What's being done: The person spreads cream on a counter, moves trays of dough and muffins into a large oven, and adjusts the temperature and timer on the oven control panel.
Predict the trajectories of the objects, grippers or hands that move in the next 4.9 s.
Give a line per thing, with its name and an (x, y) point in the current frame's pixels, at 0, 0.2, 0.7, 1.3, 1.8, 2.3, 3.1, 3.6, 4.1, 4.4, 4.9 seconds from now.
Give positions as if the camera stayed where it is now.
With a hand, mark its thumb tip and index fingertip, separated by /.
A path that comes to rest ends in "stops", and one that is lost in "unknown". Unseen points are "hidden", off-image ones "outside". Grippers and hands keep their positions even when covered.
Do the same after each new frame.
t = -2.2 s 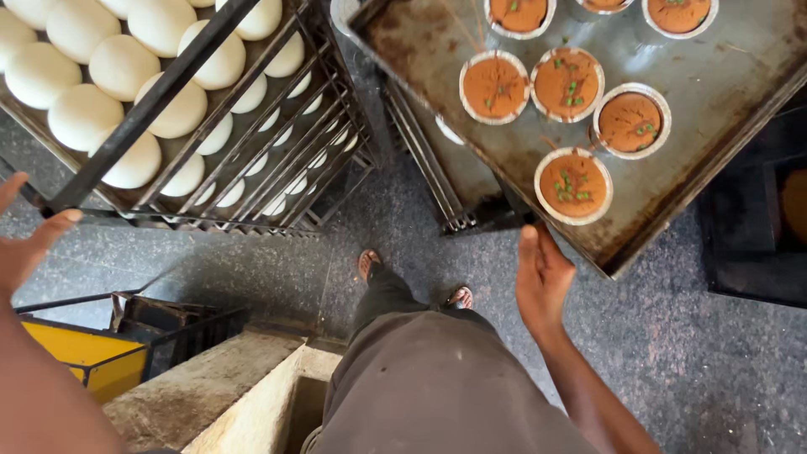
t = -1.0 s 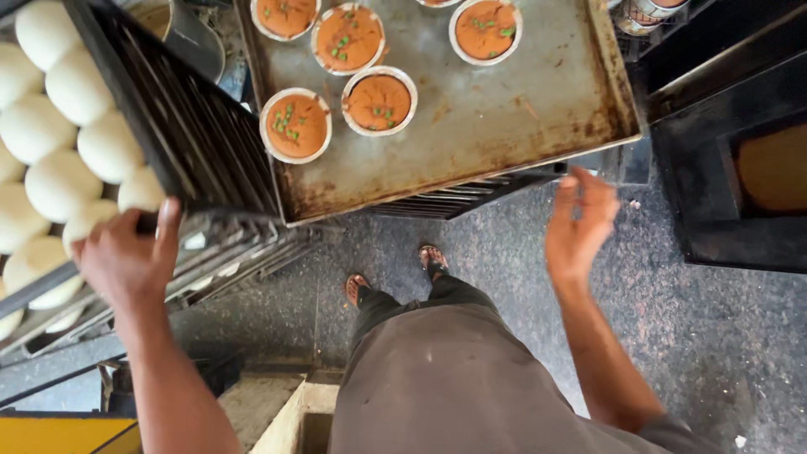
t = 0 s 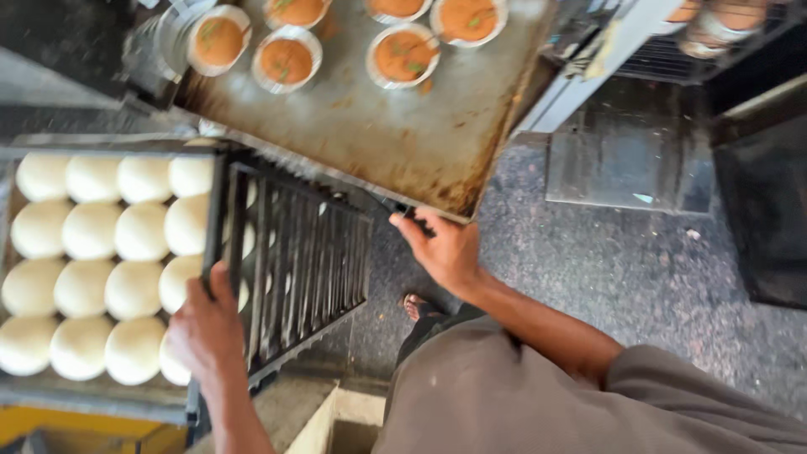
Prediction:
black metal rack with trays of dough balls: (189, 271) (186, 288) (202, 295) (195, 287) (244, 254) stops
black metal rack with muffin tray and flatbreads: (372, 101) (352, 111) (369, 108) (332, 83) (299, 51) (320, 59) (309, 42) (314, 27) (313, 34) (315, 33) (414, 63)
left hand: (220, 271)/(210, 301) (217, 302)/(205, 337) (205, 354)/(193, 370) (219, 335)/(197, 342) (415, 163)/(405, 148) (424, 6)/outside (402, 8)/outside (400, 8)/outside (394, 9)/outside (394, 7)/outside (415, 2)/outside
right hand: (394, 223)/(414, 217) (374, 214)/(394, 211) (297, 235)/(296, 206) (462, 85)/(486, 33) (409, 81)/(425, 21) (530, 48)/(539, 31) (520, 27)/outside (520, 26)/outside (523, 23)/outside (524, 20)/outside (530, 23)/outside

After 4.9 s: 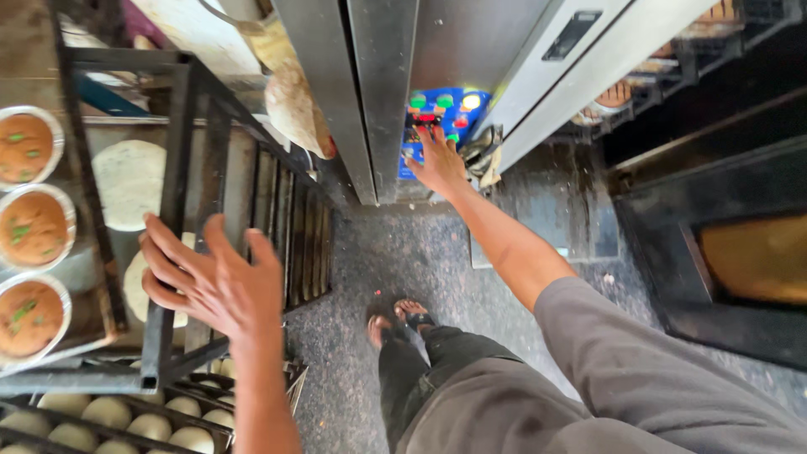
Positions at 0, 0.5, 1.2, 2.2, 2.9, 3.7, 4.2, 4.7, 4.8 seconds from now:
left hand: (244, 235)/(218, 228) (404, 156)/(397, 157) (416, 132)/(399, 148) stops
right hand: (408, 163)/(420, 126) (428, 153)/(437, 125) (428, 141)/(435, 129) (427, 143)/(432, 130) stops

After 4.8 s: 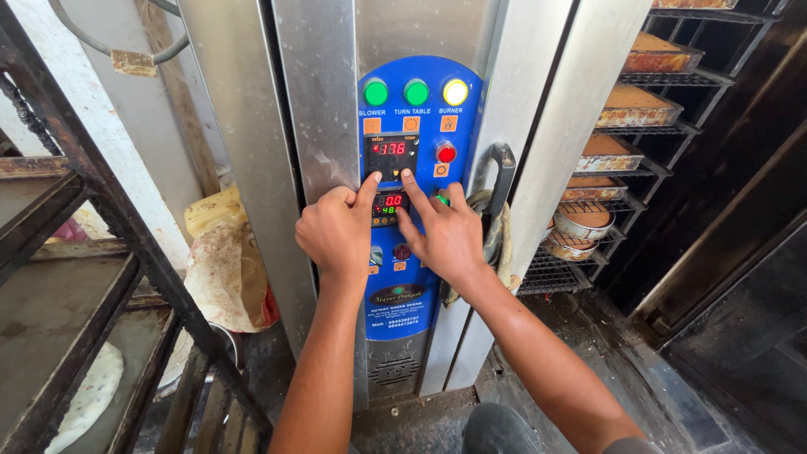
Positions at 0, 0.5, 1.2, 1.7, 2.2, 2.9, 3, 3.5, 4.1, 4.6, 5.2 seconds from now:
left hand: (375, 175)/(355, 214) (375, 175)/(355, 215) (375, 175)/(354, 216) (375, 176)/(354, 215) (383, 221)/(364, 230) stops
right hand: (400, 211)/(405, 170) (401, 212)/(404, 170) (399, 217)/(406, 169) (400, 219)/(409, 170) (414, 210)/(425, 201) (415, 209)/(423, 207) (415, 211)/(422, 208) (400, 222)/(422, 219) stops

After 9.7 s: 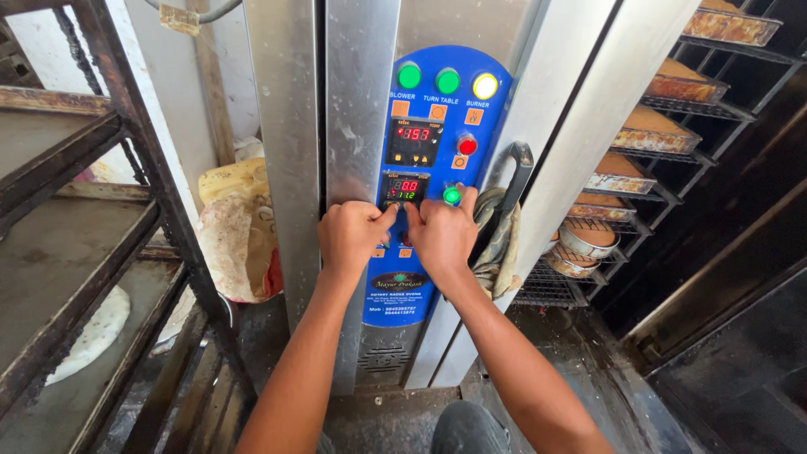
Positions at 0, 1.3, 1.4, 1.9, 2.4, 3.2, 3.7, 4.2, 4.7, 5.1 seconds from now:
left hand: (395, 206)/(386, 225) (392, 206)/(385, 237) (392, 207)/(383, 238) (389, 206)/(379, 239) (389, 209)/(380, 240) (390, 206)/(381, 242) (396, 207)/(379, 245) (398, 208)/(376, 240) stops
right hand: (407, 208)/(425, 223) (409, 215)/(426, 227) (413, 215)/(427, 224) (436, 246)/(435, 237) (442, 254)/(431, 238) (426, 233)/(431, 224) (422, 208)/(436, 211) (423, 203)/(443, 187) stops

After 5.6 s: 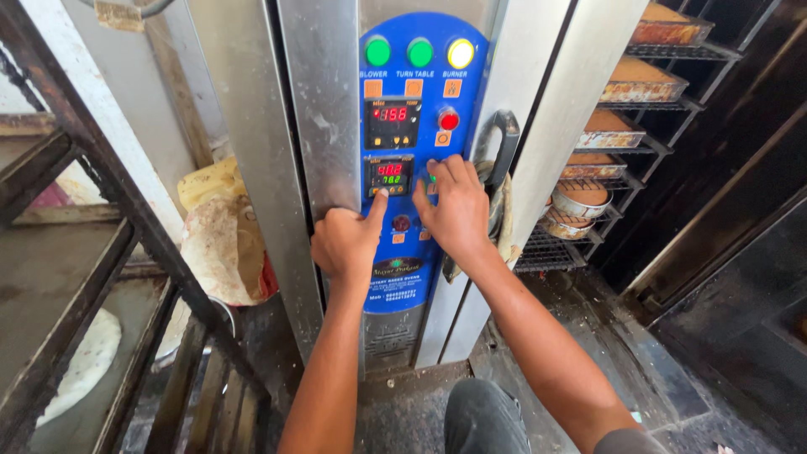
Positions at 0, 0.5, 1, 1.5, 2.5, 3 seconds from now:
right hand: (420, 183)/(430, 166) (418, 189)/(429, 163) (417, 189)/(429, 164) (420, 187)/(430, 164) (396, 188)/(427, 168) (397, 188)/(428, 167)

